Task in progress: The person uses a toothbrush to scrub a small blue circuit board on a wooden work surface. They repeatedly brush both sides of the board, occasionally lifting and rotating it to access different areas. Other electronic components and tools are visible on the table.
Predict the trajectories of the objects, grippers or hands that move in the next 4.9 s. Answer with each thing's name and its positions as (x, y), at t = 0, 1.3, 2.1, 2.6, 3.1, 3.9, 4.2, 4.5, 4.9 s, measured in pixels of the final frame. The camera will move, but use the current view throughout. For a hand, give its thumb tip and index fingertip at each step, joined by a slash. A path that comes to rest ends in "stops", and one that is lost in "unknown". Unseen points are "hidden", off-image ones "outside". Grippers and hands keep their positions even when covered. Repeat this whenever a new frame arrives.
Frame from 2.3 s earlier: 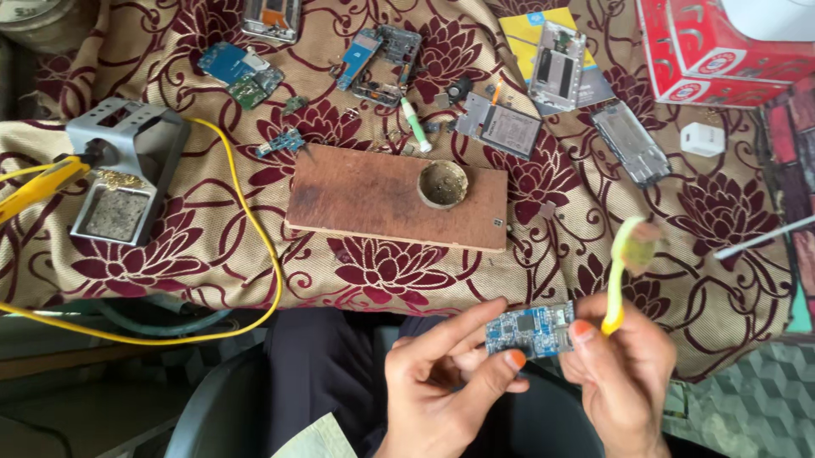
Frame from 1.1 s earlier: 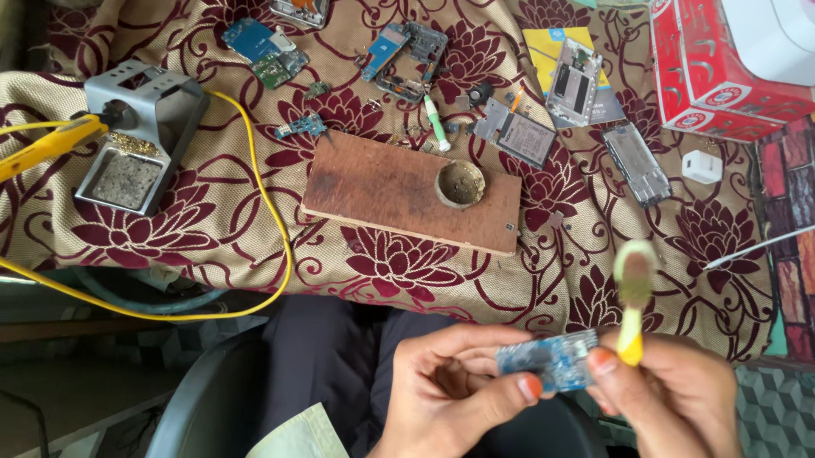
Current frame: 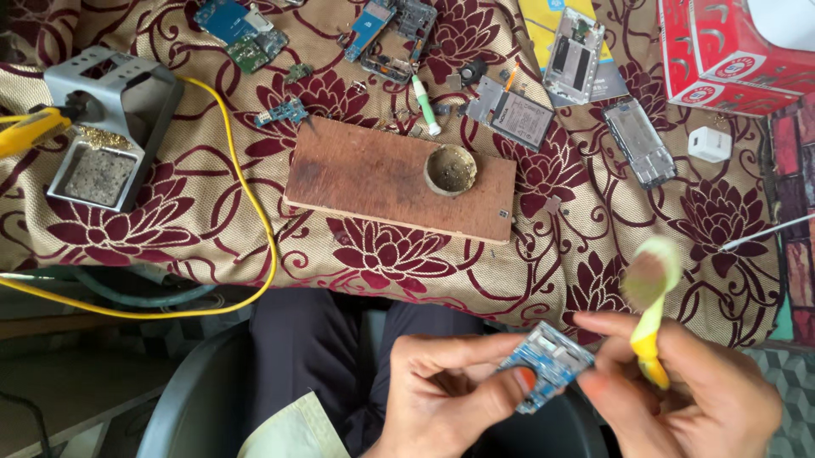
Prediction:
small blue circuit board: (548, 365) (488, 325) (487, 323) (496, 332) (475, 335) (500, 338) (504, 340) (508, 348) (519, 363)
green and yellow toothbrush: (647, 331) (609, 330) (597, 343) (617, 338) (630, 350) (628, 352) (617, 340) (608, 342) (599, 349)
left hand: (524, 382)/(535, 342) (473, 342)/(477, 305) (473, 338)/(473, 313) (483, 343)/(479, 333) (427, 280)/(535, 319) (494, 337)/(509, 304) (513, 355)/(515, 296) (523, 366)/(526, 309) (532, 373)/(536, 320)
right hand: (599, 364)/(607, 319) (633, 347)/(622, 303) (618, 354)/(638, 335) (637, 354)/(629, 330) (646, 361)/(649, 332) (643, 362)/(645, 336) (632, 355)/(628, 329) (626, 351)/(617, 324) (625, 360)/(611, 328)

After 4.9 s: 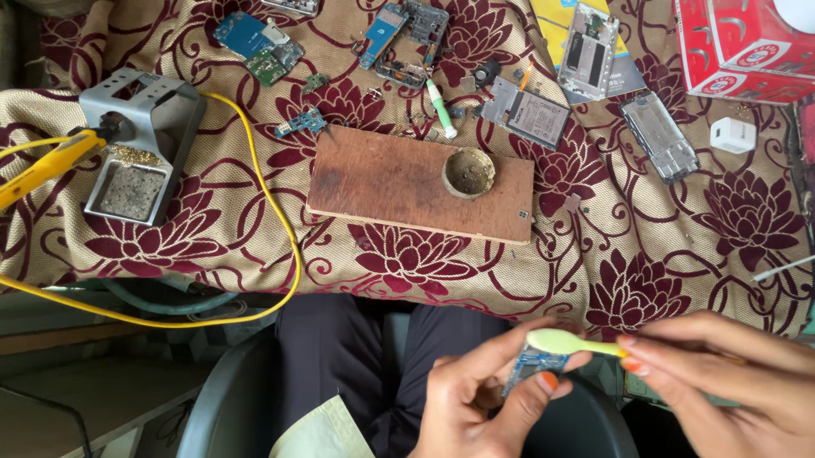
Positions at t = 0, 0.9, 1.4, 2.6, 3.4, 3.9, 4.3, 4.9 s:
small blue circuit board: (535, 365) (529, 370) (535, 368) (528, 374) (534, 398) (528, 389) stops
green and yellow toothbrush: (616, 349) (609, 352) (615, 351) (630, 360) (658, 364) (658, 373) (648, 357) (631, 355)
left hand: (549, 375)/(550, 322) (546, 375)/(547, 334) (546, 380)/(551, 333) (536, 387)/(539, 341) (548, 400)/(543, 367) (538, 394)/(533, 353) (533, 393)/(525, 339) (540, 393)/(535, 338)
right hand: (644, 359)/(627, 327) (637, 363)/(627, 329) (642, 361)/(629, 329) (656, 374)/(648, 342) (684, 379)/(673, 348) (671, 384)/(674, 346) (667, 370)/(656, 335) (649, 365)/(636, 331)

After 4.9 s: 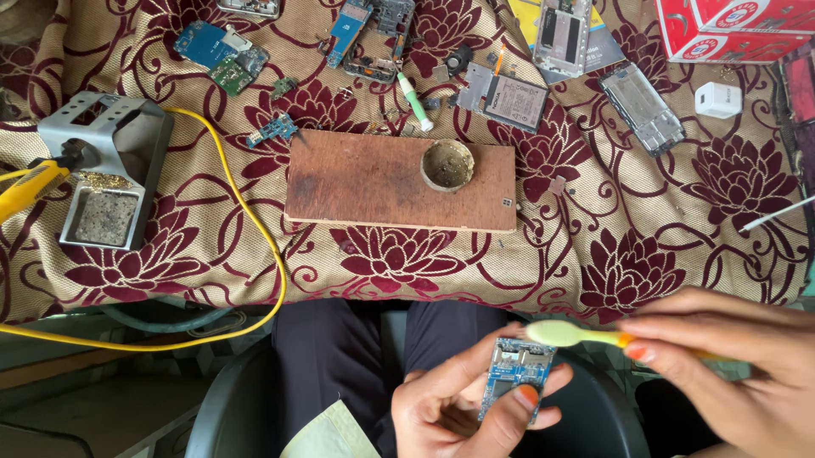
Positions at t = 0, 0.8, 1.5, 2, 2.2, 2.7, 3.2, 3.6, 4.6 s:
small blue circuit board: (516, 375) (510, 343) (529, 354) (516, 367) (513, 364) (513, 366) (509, 355) (501, 353) (508, 343)
green and yellow toothbrush: (619, 338) (623, 325) (601, 328) (614, 339) (618, 339) (619, 341) (614, 338) (577, 337) (573, 348)
left hand: (526, 385)/(520, 329) (522, 355)/(522, 311) (523, 361)/(513, 309) (527, 381)/(524, 359) (527, 380)/(522, 354) (525, 383)/(519, 358) (522, 373)/(513, 353) (508, 355)/(488, 346) (509, 369)/(494, 358)
right hand: (637, 347)/(623, 313) (638, 332)/(623, 307) (636, 336)/(627, 307) (643, 359)/(628, 321) (644, 347)/(622, 319) (645, 347)/(625, 322) (636, 346)/(615, 320) (608, 345)/(597, 316) (589, 355)/(578, 320)

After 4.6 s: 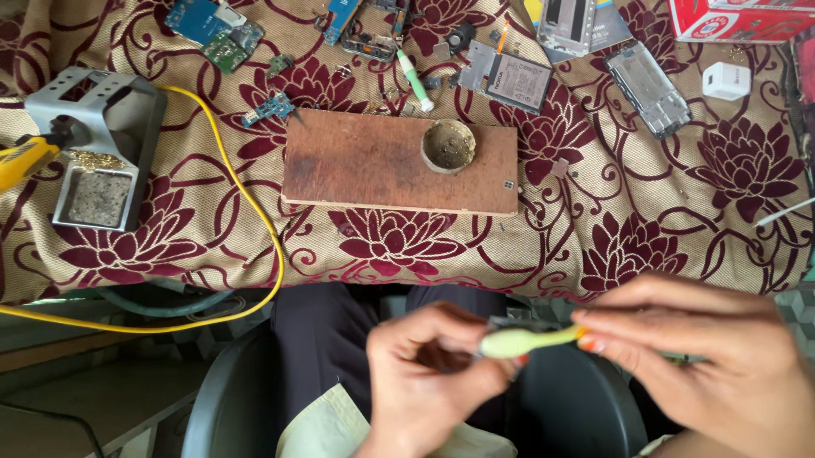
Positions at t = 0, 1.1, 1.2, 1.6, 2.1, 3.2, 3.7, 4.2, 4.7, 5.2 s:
small blue circuit board: (507, 328) (520, 352) (521, 353) (591, 327) (546, 321) (565, 359) (553, 344) (545, 346) (536, 359) (529, 368)
green and yellow toothbrush: (573, 333) (710, 342) (707, 336) (707, 297) (636, 319) (645, 343) (653, 339) (658, 341) (753, 322) (659, 360)
left hand: (508, 355)/(493, 344) (476, 343)/(480, 334) (504, 354)/(519, 347) (566, 330)/(577, 318) (556, 330)/(545, 314) (566, 365)/(544, 363) (563, 360)/(555, 353) (553, 356)/(537, 353) (540, 363)/(511, 358) (536, 376)/(505, 376)
right hand: (590, 340)/(579, 305) (722, 345)/(714, 305) (719, 338)/(709, 301) (720, 313)/(703, 275) (668, 335)/(646, 297) (671, 360)/(638, 326) (668, 358)/(643, 326) (678, 360)/(651, 325) (717, 348)/(705, 315) (687, 363)/(676, 340)

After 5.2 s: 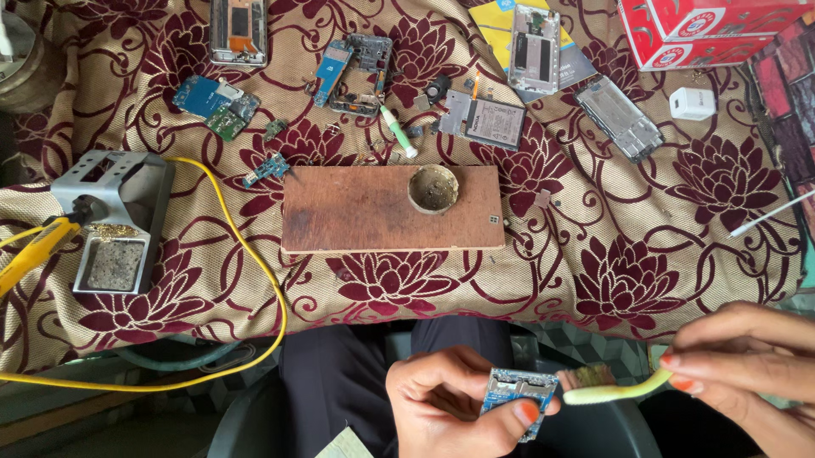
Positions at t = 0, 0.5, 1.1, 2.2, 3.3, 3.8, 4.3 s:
small blue circuit board: (520, 396) (526, 392) (489, 346) (484, 343) (486, 348) (495, 357) (482, 356)
green and yellow toothbrush: (653, 380) (646, 383) (574, 348) (566, 373) (560, 378) (559, 377) (553, 383)
left hand: (526, 404)/(498, 405) (532, 404)/(509, 398) (493, 351)/(459, 353) (492, 350)/(462, 357) (499, 360)/(469, 369) (509, 368)/(477, 376) (493, 364)/(458, 374)
right hand: (682, 382)/(666, 360) (672, 398)/(643, 378) (610, 386)/(575, 342) (577, 399)/(544, 365) (580, 402)/(550, 386) (582, 399)/(564, 394) (577, 405)/(539, 377)

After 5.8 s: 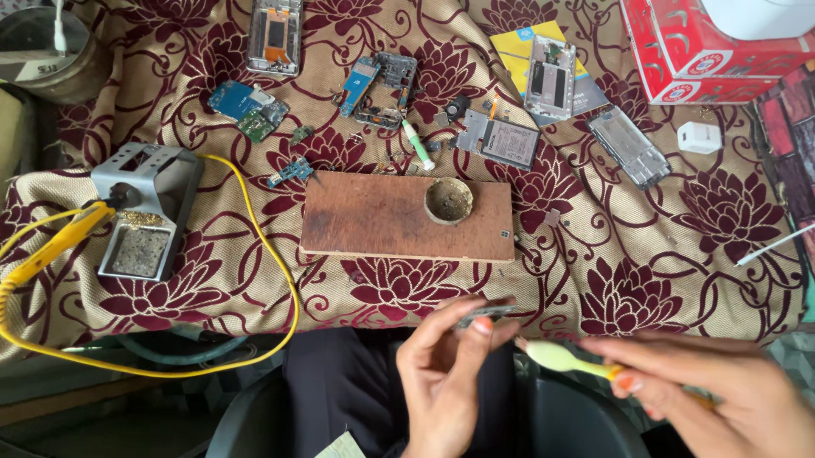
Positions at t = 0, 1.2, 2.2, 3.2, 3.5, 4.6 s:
small blue circuit board: (486, 314) (505, 384) (519, 392) (519, 394) (522, 392) (465, 327)
green and yellow toothbrush: (606, 371) (629, 384) (611, 386) (601, 391) (608, 389) (560, 356)
left hand: (486, 329)/(486, 307) (515, 395)/(507, 373) (522, 399)/(513, 380) (522, 406)/(514, 385) (526, 405)/(516, 383) (454, 342)/(444, 328)
right hand: (634, 384)/(600, 339) (653, 389)/(624, 364) (644, 396)/(614, 373) (642, 402)/(611, 379) (648, 406)/(617, 381) (585, 380)/(556, 358)

